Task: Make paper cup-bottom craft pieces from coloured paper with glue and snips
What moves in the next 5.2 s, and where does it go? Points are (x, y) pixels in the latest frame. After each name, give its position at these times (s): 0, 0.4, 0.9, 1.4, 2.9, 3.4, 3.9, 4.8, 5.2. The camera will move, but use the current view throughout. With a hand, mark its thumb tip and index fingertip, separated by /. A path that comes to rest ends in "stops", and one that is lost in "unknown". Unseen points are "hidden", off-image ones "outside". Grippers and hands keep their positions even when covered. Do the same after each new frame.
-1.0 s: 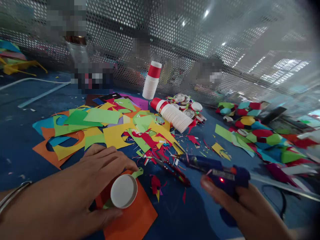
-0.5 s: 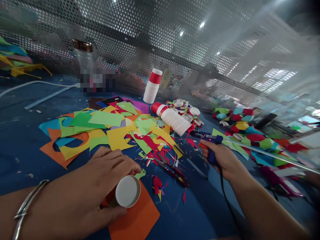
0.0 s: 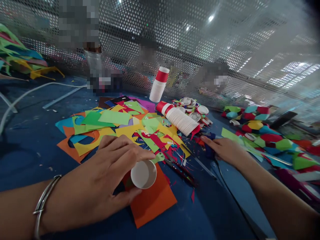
white cup bottom on orange paper: (146, 183) (150, 174) (154, 164) (155, 163) (144, 153) (144, 148) (145, 147) (151, 154) (152, 156)
dark thread snips: (182, 173) (182, 173) hidden hidden (174, 164) (176, 152) (170, 149) stops
left hand: (137, 181)/(152, 160) (139, 168)/(157, 153) (146, 167)/(151, 134) (152, 167)/(156, 146) (141, 142)/(140, 144) (144, 134)/(146, 135) (142, 139)/(142, 138) (147, 147)/(152, 142) (149, 152)/(156, 145)
right hand: (200, 138)/(213, 150) (158, 169)/(162, 167) (157, 161)/(163, 164) (159, 165)/(157, 155) (181, 170)/(181, 175) (177, 150)/(176, 155) (171, 148)/(167, 150) (173, 149)/(168, 151) (173, 150)/(169, 152)

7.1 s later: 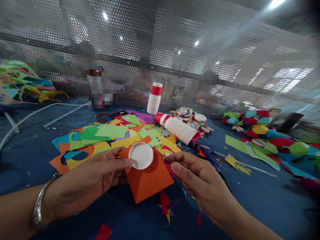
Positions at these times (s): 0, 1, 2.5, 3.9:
white cup bottom on orange paper: (145, 167) (149, 178) (151, 184) (146, 186)
left hand: (138, 158)/(144, 155) (143, 171)/(152, 159) (146, 177)/(154, 160) (142, 178)/(147, 162)
right hand: (171, 161)/(164, 162) (170, 166)/(163, 167) (170, 170)/(167, 173) (172, 170)/(168, 175)

